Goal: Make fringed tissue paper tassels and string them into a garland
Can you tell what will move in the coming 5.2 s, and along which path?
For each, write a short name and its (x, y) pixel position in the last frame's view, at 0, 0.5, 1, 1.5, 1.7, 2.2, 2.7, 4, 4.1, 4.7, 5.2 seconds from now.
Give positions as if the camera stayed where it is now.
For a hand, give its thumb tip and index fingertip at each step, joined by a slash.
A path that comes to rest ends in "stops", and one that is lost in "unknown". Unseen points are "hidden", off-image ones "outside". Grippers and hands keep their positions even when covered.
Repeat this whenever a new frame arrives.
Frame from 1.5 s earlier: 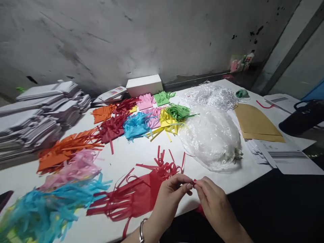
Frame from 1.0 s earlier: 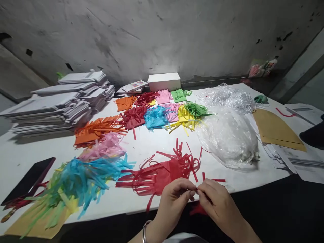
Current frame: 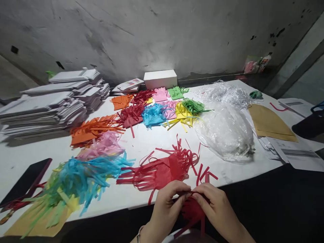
red tissue paper tassel: (192, 206) (188, 209) (170, 214) (98, 167) stops
red fringed tissue paper: (165, 171) (165, 171) (165, 171) (168, 173) (170, 173) (173, 178) (165, 182) (171, 177) (172, 176) (165, 179) (168, 186)
left hand: (188, 193)/(192, 192) (184, 195)/(186, 202) (161, 204)/(166, 208) (42, 171)/(33, 166) (136, 189)/(140, 172) (160, 185)/(167, 171) (128, 204)/(142, 179) (149, 183)/(152, 182) (148, 183)/(153, 182) (150, 184)/(153, 176) (151, 192)/(156, 193)
right hand: (194, 195)/(190, 195) (192, 196)/(188, 204) (173, 205)/(169, 211) (174, 185)/(162, 180) (175, 183)/(167, 182) (179, 186)/(167, 183) (175, 187)/(164, 186) (189, 170)/(185, 166) (195, 165)/(192, 162) (168, 182)/(163, 182) (170, 183)/(170, 186)

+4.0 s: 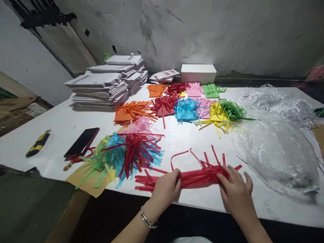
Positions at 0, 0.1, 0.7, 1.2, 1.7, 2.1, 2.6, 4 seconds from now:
red fringed tissue paper: (195, 178) (196, 178) (191, 180) (192, 187) (188, 186) (188, 188) (192, 188) (192, 189)
left hand: (177, 179)/(180, 179) (176, 179)/(180, 179) (181, 181)/(185, 174) (182, 191)/(185, 194) (178, 183)/(183, 184) (185, 188)/(186, 192) (180, 184)/(180, 188) (186, 189)/(189, 191)
right hand: (222, 181)/(217, 175) (231, 179)/(226, 173) (200, 187)/(194, 184) (204, 189)/(200, 192) (196, 192)/(191, 191) (193, 190)/(191, 193) (205, 184)/(206, 187) (200, 190)/(196, 194)

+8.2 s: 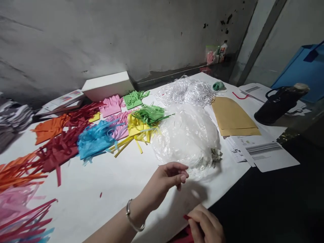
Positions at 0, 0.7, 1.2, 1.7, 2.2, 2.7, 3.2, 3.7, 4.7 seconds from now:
red fringed tissue paper: (185, 231) outside outside outside outside outside outside outside outside
left hand: (189, 177)/(188, 175) outside outside outside outside outside outside outside outside
right hand: (193, 219)/(186, 222) outside outside outside outside outside outside outside outside

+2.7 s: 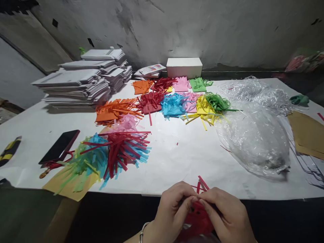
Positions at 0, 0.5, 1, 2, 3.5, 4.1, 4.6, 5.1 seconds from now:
red fringed tissue paper: (197, 213) (199, 213) (198, 206) (197, 201) (195, 206) (194, 204) (129, 177) (78, 156)
left hand: (195, 197)/(199, 205) (195, 200)/(200, 205) (196, 201)/(199, 206) (197, 198)/(196, 202) (193, 199)/(195, 199) (187, 205)/(192, 206) (150, 194)/(154, 195) (40, 127)/(47, 121)
right hand: (204, 201)/(200, 206) (205, 203)/(199, 205) (203, 205)/(199, 211) (204, 207)/(197, 200) (202, 202)/(200, 210) (196, 207)/(190, 202) unknown

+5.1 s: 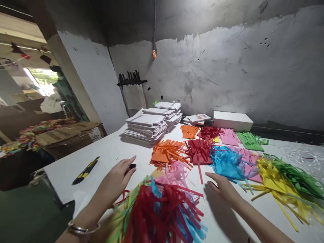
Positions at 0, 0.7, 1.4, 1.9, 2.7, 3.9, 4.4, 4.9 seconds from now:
orange fringed tissue paper sheet: hidden (166, 152) (167, 153) (167, 156) (168, 161) (254, 211) outside outside
left hand: (137, 165)/(139, 158) (160, 150)/(159, 151) (160, 156)/(164, 154) (163, 160)/(167, 161) (164, 154)/(166, 155) (253, 208)/(257, 202) outside outside
right hand: (210, 181)/(204, 176) (164, 160)/(166, 158) (171, 155)/(173, 157) (170, 161)/(162, 150) (176, 169)/(177, 173) (264, 213)/(269, 224) outside unknown

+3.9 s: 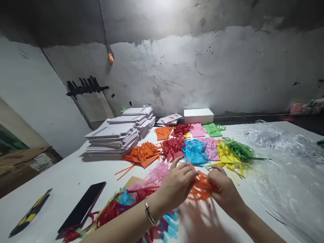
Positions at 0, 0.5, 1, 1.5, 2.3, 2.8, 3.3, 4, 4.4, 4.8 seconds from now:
orange fringed tissue paper sheet: (201, 185) outside (263, 214) outside outside outside outside outside outside outside
left hand: (198, 183)/(201, 178) (220, 242)/(234, 240) (221, 211)/(233, 202) outside outside outside outside outside outside outside
right hand: (209, 183)/(210, 189) outside (306, 210)/(288, 199) outside outside outside outside outside outside outside

